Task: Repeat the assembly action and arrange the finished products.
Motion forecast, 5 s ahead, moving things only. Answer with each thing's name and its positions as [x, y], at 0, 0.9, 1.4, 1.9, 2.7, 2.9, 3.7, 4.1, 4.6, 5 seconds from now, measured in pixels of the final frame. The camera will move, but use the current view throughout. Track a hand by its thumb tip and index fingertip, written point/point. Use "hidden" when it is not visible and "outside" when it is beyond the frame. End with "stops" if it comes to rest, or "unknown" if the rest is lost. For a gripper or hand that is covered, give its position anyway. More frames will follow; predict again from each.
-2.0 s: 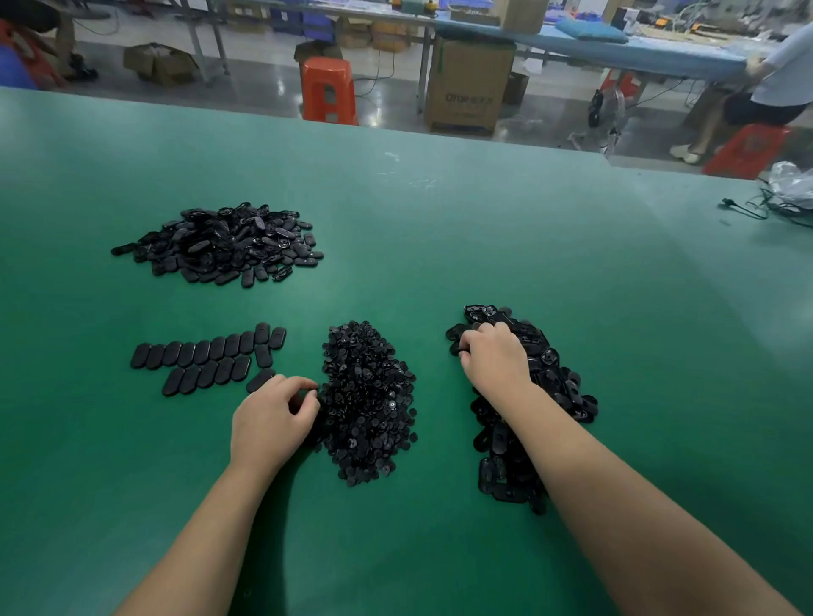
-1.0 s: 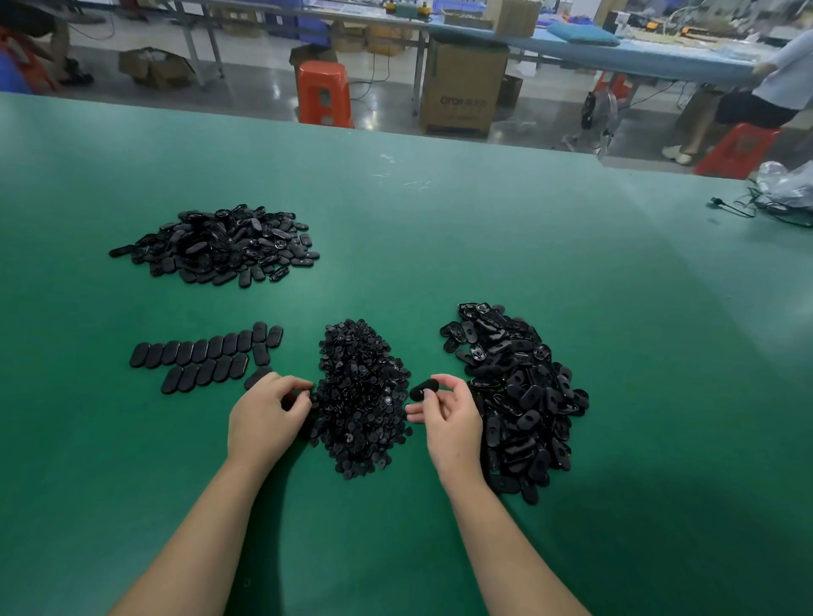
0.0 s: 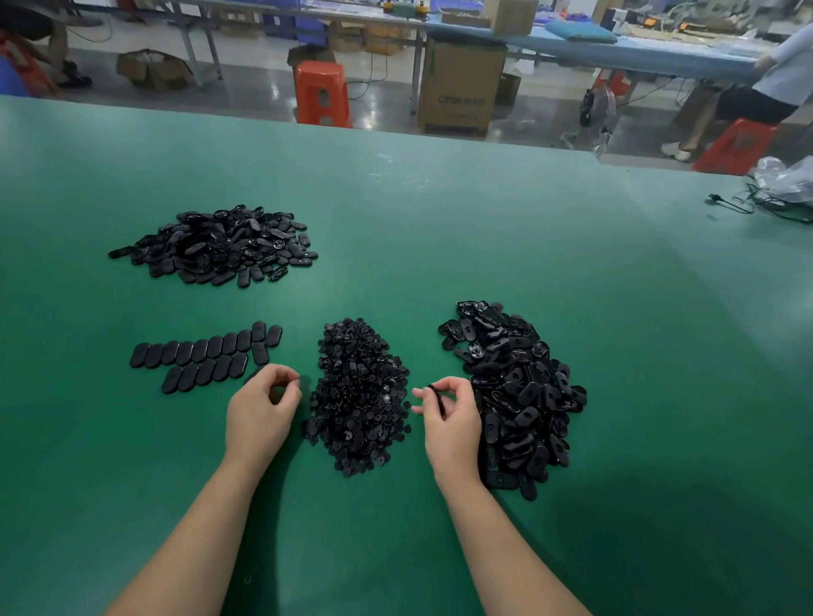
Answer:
black oval plastic shell: [436, 398] [429, 389] [428, 383] [425, 388] [427, 391] [424, 389] [423, 389] [427, 389] [399, 375] [275, 390]
small black plastic button: [291, 382] [292, 381] [293, 372] [407, 375] hidden hidden hidden hidden hidden hidden
left hand: [294, 386]/[298, 386] [291, 390]/[301, 377] [291, 378]/[298, 369] [403, 379]/[413, 371] [414, 386]/[422, 386] [421, 387]/[418, 370] [411, 391]/[413, 391] [411, 388]/[419, 388] [392, 382]/[395, 366] [276, 399]/[262, 388]
right hand: [430, 392]/[434, 393] [433, 393]/[431, 372] [434, 390]/[429, 386] [441, 390]/[424, 386] [436, 394]/[421, 385] [438, 392]/[423, 384] [425, 393]/[417, 387] [425, 389]/[421, 385] [427, 386]/[426, 376] [418, 389]/[414, 386]

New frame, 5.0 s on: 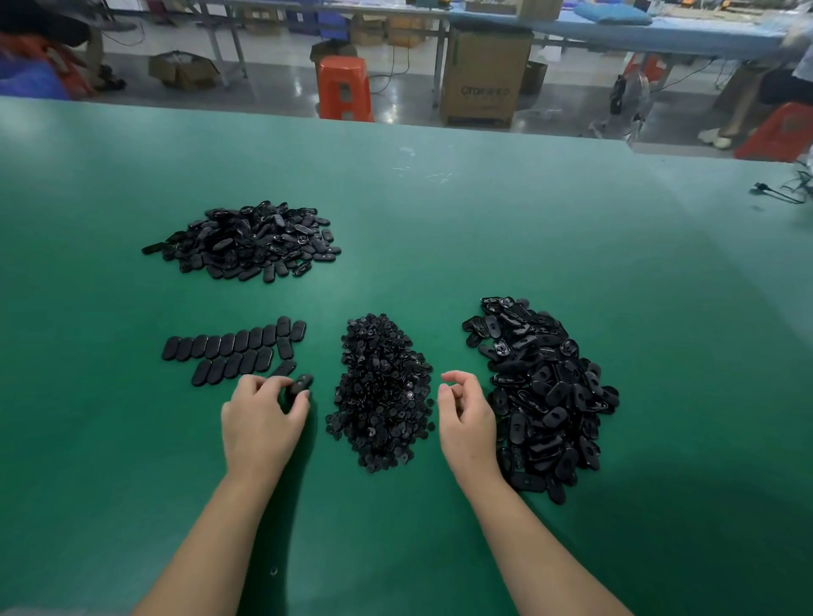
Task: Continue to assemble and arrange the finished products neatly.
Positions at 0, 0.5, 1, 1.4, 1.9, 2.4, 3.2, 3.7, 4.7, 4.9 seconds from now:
black oval plastic shell: [300, 385] [282, 368] [277, 370] stops
black oval plastic shell: hidden hidden hidden hidden [489, 303] [474, 300] [448, 359] [444, 359] stops
small black plastic button: hidden hidden hidden hidden hidden hidden hidden [342, 384] [353, 360] [361, 355]
left hand: [300, 393]/[286, 382] [280, 376]/[273, 367] [278, 375]/[279, 354] [319, 373]/[322, 369] [328, 368]/[325, 372] [328, 367]/[324, 372] [337, 383]/[341, 379] [339, 387]/[337, 393] [351, 360]/[351, 370] [359, 353]/[362, 362]
right hand: [442, 386]/[438, 383] [442, 389]/[436, 387] [441, 388]/[433, 388] [436, 386]/[430, 384] [474, 321]/[493, 325] [483, 301]/[481, 306] [450, 361]/[451, 340] [456, 361]/[452, 350] [451, 363]/[447, 353] [449, 362]/[446, 352]

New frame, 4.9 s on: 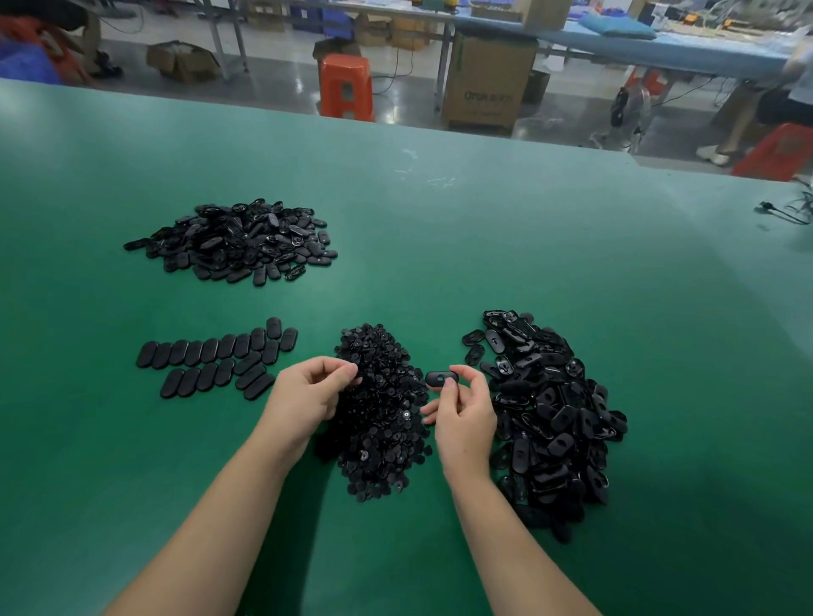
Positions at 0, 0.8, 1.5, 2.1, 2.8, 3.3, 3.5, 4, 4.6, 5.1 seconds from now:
black oval plastic shell: [440, 378] [445, 374] [449, 376] [445, 378] [442, 381] [440, 383] [440, 381] [443, 382] [441, 381] [288, 373]
small black plastic button: [356, 371] [418, 375] hidden hidden hidden hidden hidden hidden hidden hidden
left hand: [353, 369]/[357, 378] [412, 380]/[415, 377] [435, 371]/[441, 375] [446, 382]/[441, 377] [429, 379]/[435, 375] [428, 378]/[431, 382] [428, 377]/[430, 380] [423, 375]/[429, 374] [431, 382]/[436, 367] [287, 379]/[268, 377]

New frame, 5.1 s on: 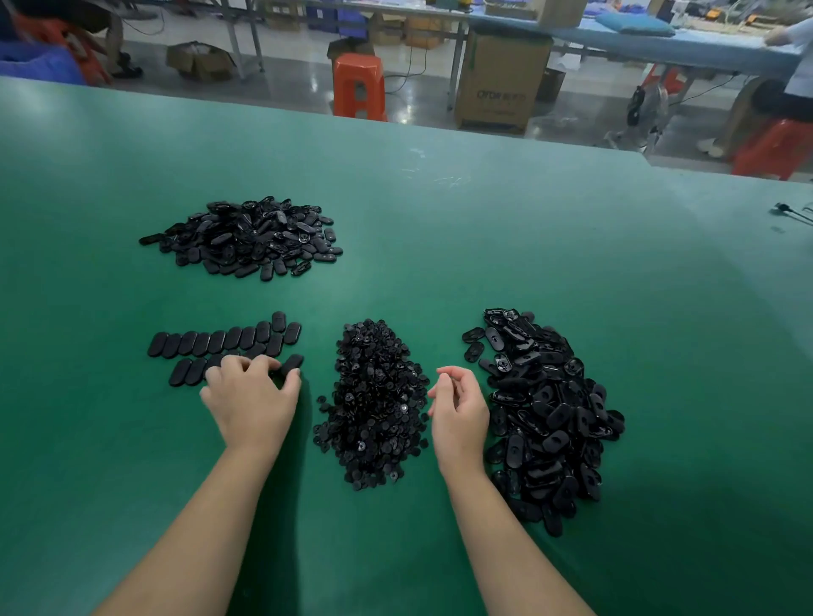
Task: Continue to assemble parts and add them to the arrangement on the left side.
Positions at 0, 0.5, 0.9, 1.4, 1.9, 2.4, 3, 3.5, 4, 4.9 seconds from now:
black oval plastic shell: [291, 365] [279, 356] stops
black oval plastic shell: [474, 352] [474, 352] [474, 352] [474, 352] hidden hidden [447, 352] [446, 366] [447, 372] [439, 376]
small black plastic button: hidden hidden hidden hidden hidden hidden hidden hidden [338, 378] [325, 361]
left hand: [289, 371]/[271, 369] [266, 374]/[263, 366] [303, 373]/[309, 367] [319, 385]/[326, 373] [315, 382]/[322, 371] [318, 380]/[323, 372] [313, 390]/[323, 386] [337, 382]/[336, 382] [337, 382]/[339, 383] [323, 365]/[324, 363]
right hand: [444, 378]/[434, 376] [441, 379]/[431, 380] [440, 380]/[430, 381] [437, 384]/[427, 383] [456, 352]/[473, 328] [467, 351]/[473, 338] [456, 351]/[443, 336] [458, 372]/[452, 366] [440, 373]/[444, 378] [445, 369]/[448, 364]

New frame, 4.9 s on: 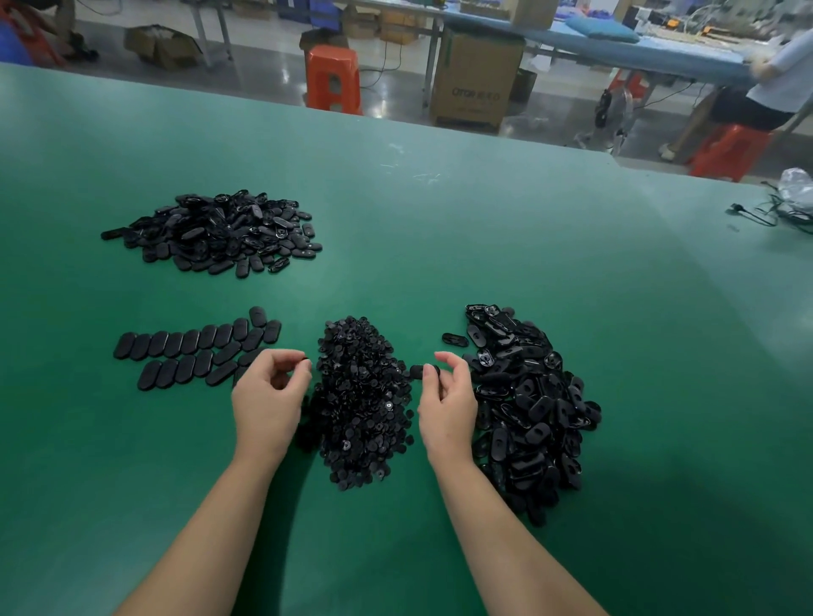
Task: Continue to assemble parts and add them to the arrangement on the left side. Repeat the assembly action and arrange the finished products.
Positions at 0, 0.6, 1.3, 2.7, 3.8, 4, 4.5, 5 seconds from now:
black oval plastic shell: [424, 372] [424, 373] [429, 369] [430, 369] [430, 373] [431, 372] [424, 371] [255, 370]
small black plastic button: [307, 359] [398, 357] [418, 366] hidden hidden hidden hidden hidden
left hand: [306, 363]/[307, 362] [392, 359]/[398, 356] [413, 370]/[416, 366] [429, 371]/[425, 365] [420, 375]/[420, 377] [420, 371]/[422, 373] [419, 371]/[422, 358] [251, 378]/[236, 371]

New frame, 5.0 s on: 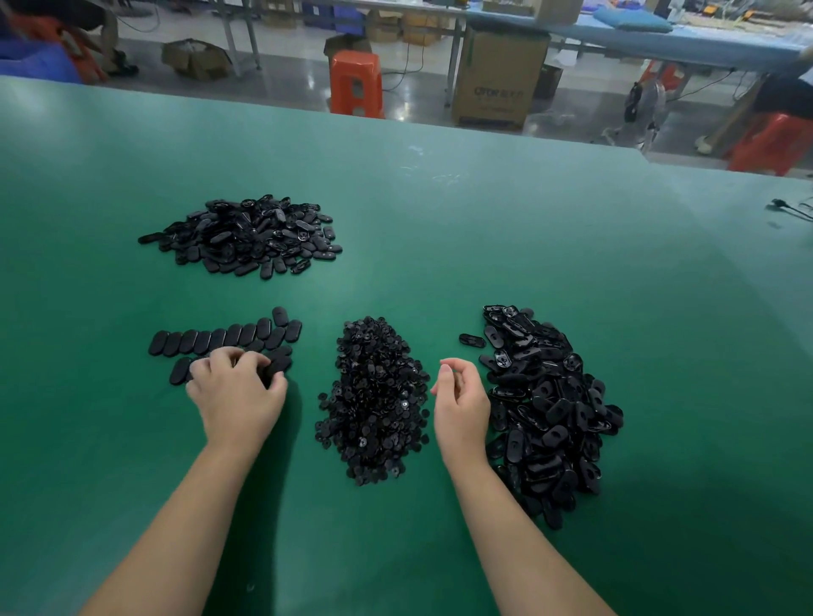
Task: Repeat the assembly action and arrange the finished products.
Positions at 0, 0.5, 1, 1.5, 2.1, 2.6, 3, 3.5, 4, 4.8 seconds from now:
black oval plastic shell: [473, 340] [473, 340] [473, 340] [473, 340] [454, 342] [453, 362] [447, 365] stops
small black plastic button: hidden hidden hidden hidden hidden hidden hidden [325, 392] [335, 382] [435, 359]
rows of black oval pieces: [222, 345] [223, 347] [200, 353] stops
left hand: [273, 375]/[259, 368] [313, 345]/[301, 315] [285, 342]/[273, 314] [456, 339]/[475, 323] [448, 338]/[445, 342] [443, 357]/[448, 362] [319, 339]/[327, 333] [323, 396]/[330, 387] [330, 386]/[331, 384] [429, 362]/[437, 357]
right hand: [446, 367]/[438, 369] [444, 365]/[435, 371] [439, 366]/[431, 372] [470, 372]/[465, 363] [470, 371]/[465, 360] [453, 367]/[457, 366] [446, 368]/[450, 359] [445, 368]/[450, 350] [459, 370]/[449, 363] [455, 368]/[448, 361]

